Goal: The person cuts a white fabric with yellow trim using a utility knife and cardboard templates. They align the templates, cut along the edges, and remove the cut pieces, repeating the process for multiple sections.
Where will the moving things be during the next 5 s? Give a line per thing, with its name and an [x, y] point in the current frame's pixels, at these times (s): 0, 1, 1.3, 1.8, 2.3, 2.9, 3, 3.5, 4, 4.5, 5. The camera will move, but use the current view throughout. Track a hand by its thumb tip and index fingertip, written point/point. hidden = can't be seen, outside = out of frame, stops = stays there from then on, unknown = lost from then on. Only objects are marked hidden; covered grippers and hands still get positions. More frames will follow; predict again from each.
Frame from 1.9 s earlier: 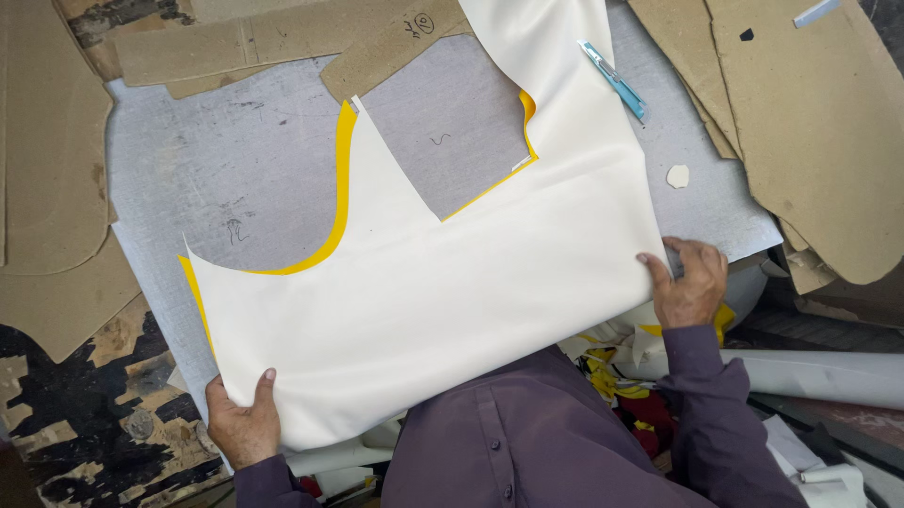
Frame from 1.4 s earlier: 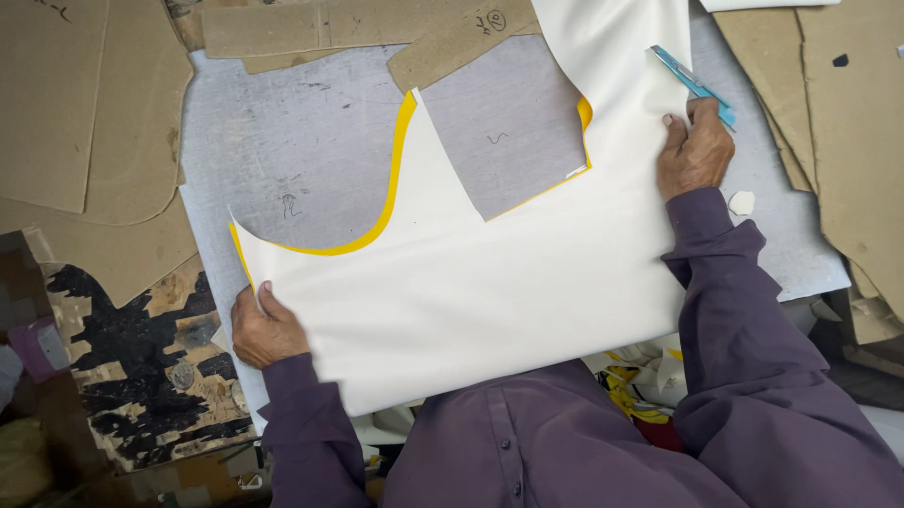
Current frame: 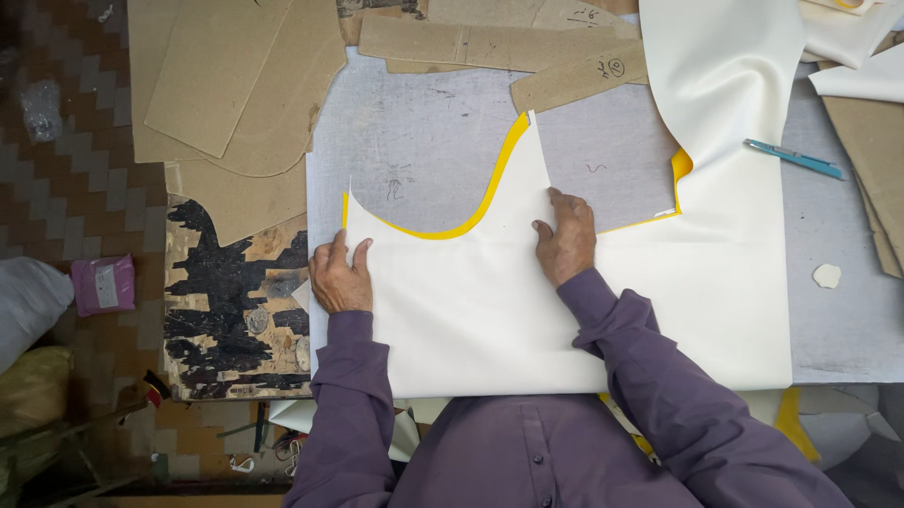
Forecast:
white fabric with yellow backing: [593, 268] [544, 278] [542, 283] [545, 280] [573, 281] [573, 281] [573, 281] [573, 281] [573, 281] [573, 281] [581, 279]
cardboard strip marked with circled 10: [624, 63] [624, 63] [624, 63] [624, 63] [624, 63] [624, 63] [624, 63] [624, 63] [605, 72] [622, 72] [620, 70]
left hand: [369, 240]/[338, 225] [359, 225]/[350, 235] [356, 222]/[347, 232] [391, 217]/[361, 201] [546, 265]/[520, 212] [542, 271]/[500, 215] [531, 265]/[490, 216] [409, 292]/[354, 259] [383, 293]/[348, 278] [362, 305]/[335, 296] [342, 383]/[323, 378]
right hand: [538, 224]/[550, 186] [529, 164]/[548, 122] [528, 143]/[538, 112] [559, 97]/[551, 104] [587, 330]/[598, 252] [677, 248]/[722, 192] [689, 242]/[756, 195] [687, 251]/[762, 210] [563, 87]/[572, 39] [502, 79]/[494, 24] [643, 329]/[688, 279]

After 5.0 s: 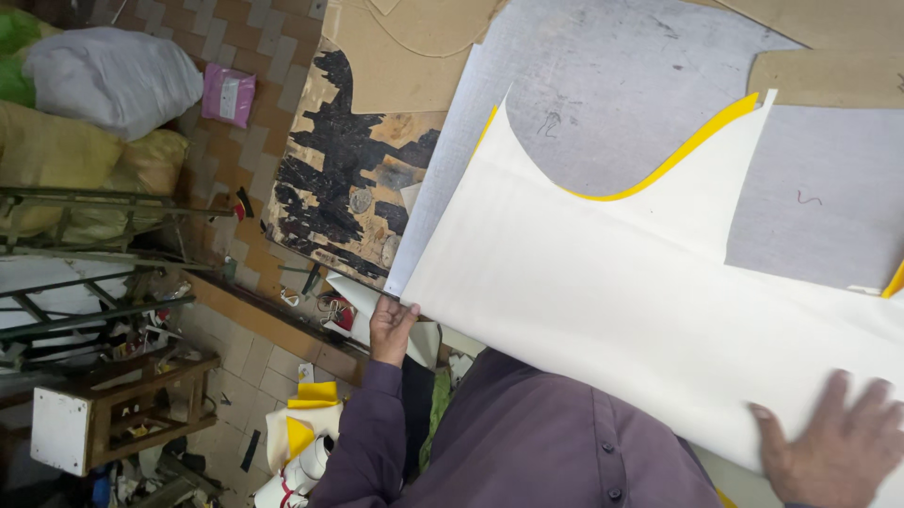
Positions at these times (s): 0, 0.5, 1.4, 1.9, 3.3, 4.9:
white fabric with yellow backing: [706, 310] [681, 308] [710, 313] [700, 314] [690, 358] [690, 358]
long creased cardboard strip: outside outside outside outside outside [552, 38]
left hand: [419, 298]/[403, 284] [427, 307]/[436, 288] [416, 304]/[419, 301] [407, 302]/[403, 304] [604, 273]/[572, 203] [602, 272]/[564, 201]
right hand: [756, 399]/[849, 377] outside unknown

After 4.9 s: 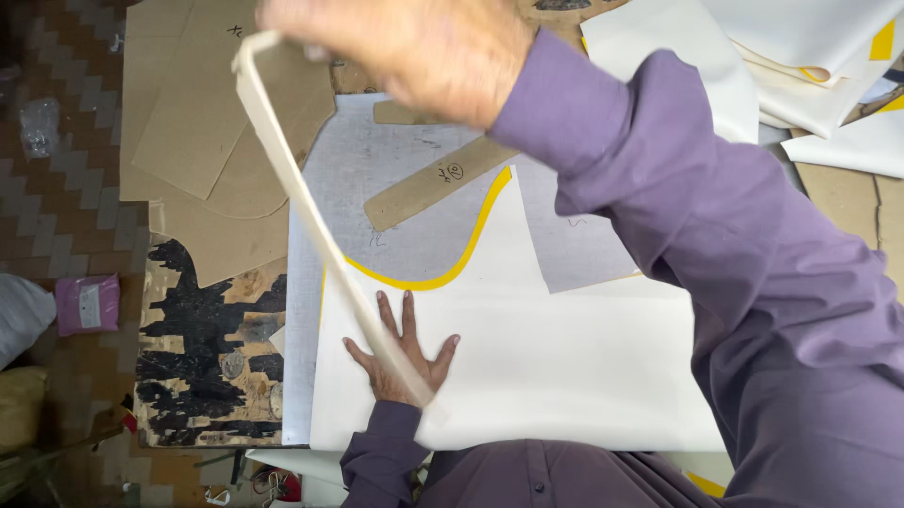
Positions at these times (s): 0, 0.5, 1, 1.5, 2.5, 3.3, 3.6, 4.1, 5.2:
white fabric with yellow backing: [554, 336] [554, 336] [554, 336] [554, 336] [554, 336] [554, 336] [554, 336] [554, 336] [563, 371]
long creased cardboard strip: [304, 198] [455, 352] [534, 359] [541, 348] [541, 321] [546, 321] [546, 320] [545, 325] [558, 323]
left hand: [456, 339]/[402, 295] [443, 339]/[423, 294] [349, 349]/[360, 325] [348, 384]/[335, 342] [354, 356]/[344, 332] [351, 352]/[349, 328] [351, 353]/[349, 328] [350, 360]/[344, 335] [553, 329]/[557, 300]
right hand: [357, 54]/[306, 35] [501, 341]/[475, 312] [550, 356]/[543, 328] [716, 374]/[766, 342] [746, 344]/[760, 322] [751, 341]/[750, 324] [751, 345]/[752, 325] [750, 351]/[751, 333] [750, 355]/[755, 335]

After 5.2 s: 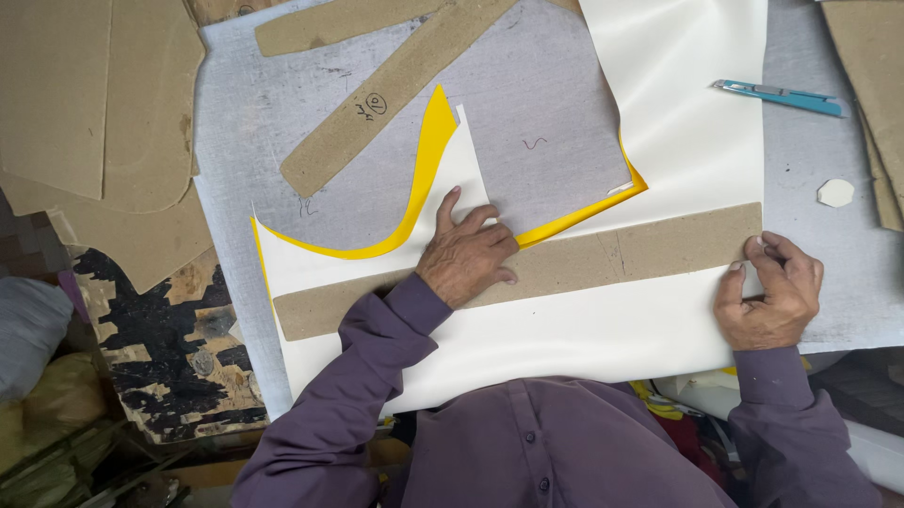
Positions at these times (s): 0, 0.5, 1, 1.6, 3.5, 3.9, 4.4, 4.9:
long creased cardboard strip: [523, 271] [520, 272] [509, 281] [501, 297] [511, 296] [508, 305] [514, 304] [524, 299]
left hand: [513, 285]/[514, 250] [464, 319]/[448, 288] [333, 343]/[309, 324] [329, 348]/[305, 332] [298, 364]/[295, 341] [305, 359]/[302, 336] [308, 354]/[309, 334] [310, 352]/[309, 330]

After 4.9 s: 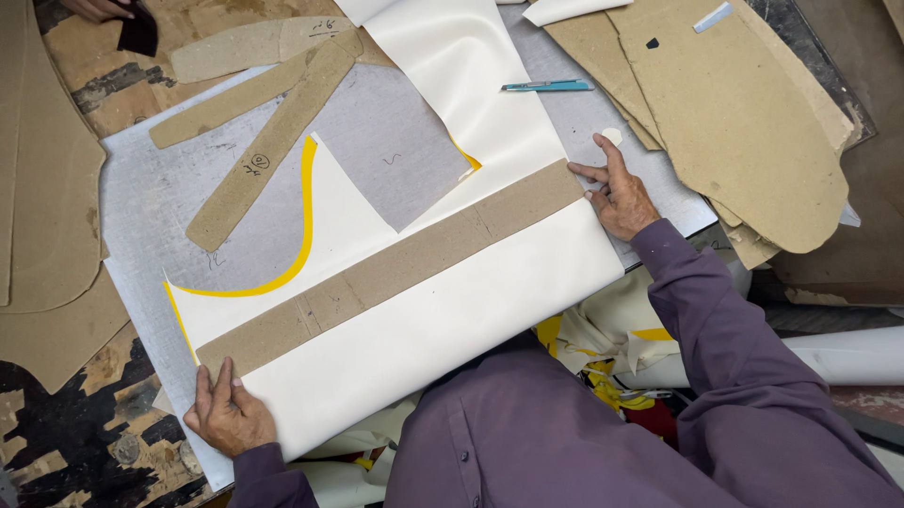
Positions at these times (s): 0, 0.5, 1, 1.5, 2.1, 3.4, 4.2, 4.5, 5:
right hand: [587, 193]/[597, 131] [576, 206]/[561, 156] [578, 209]/[563, 138] [578, 208]/[566, 141] [589, 197]/[572, 134] [567, 205]/[558, 175] [559, 209]/[559, 177] stops

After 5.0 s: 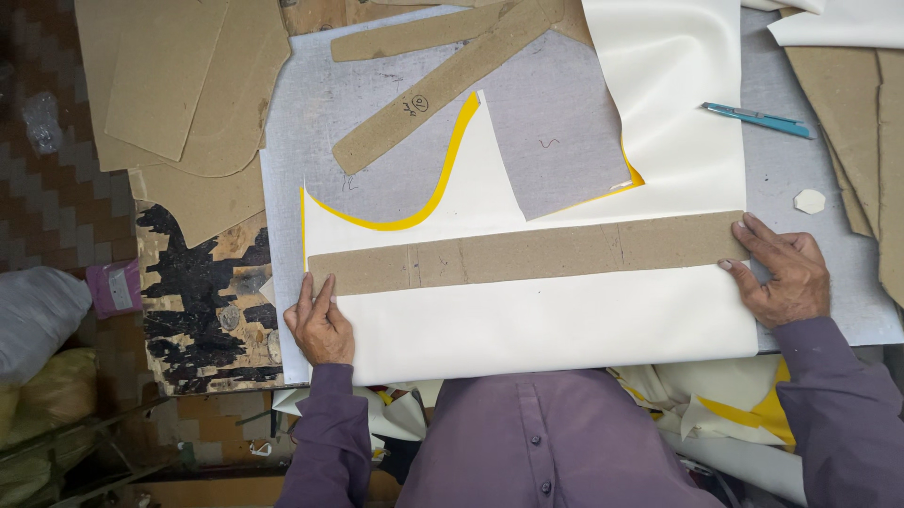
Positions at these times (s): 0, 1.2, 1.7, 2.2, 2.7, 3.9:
left hand: [331, 301]/[334, 275] [343, 298]/[341, 275] [408, 280]/[325, 263] [413, 285]/[321, 267] [400, 286]/[311, 268] [401, 278]/[316, 265]
right hand: [718, 265]/[735, 231] [733, 264]/[745, 238] [754, 210]/[758, 198] unknown

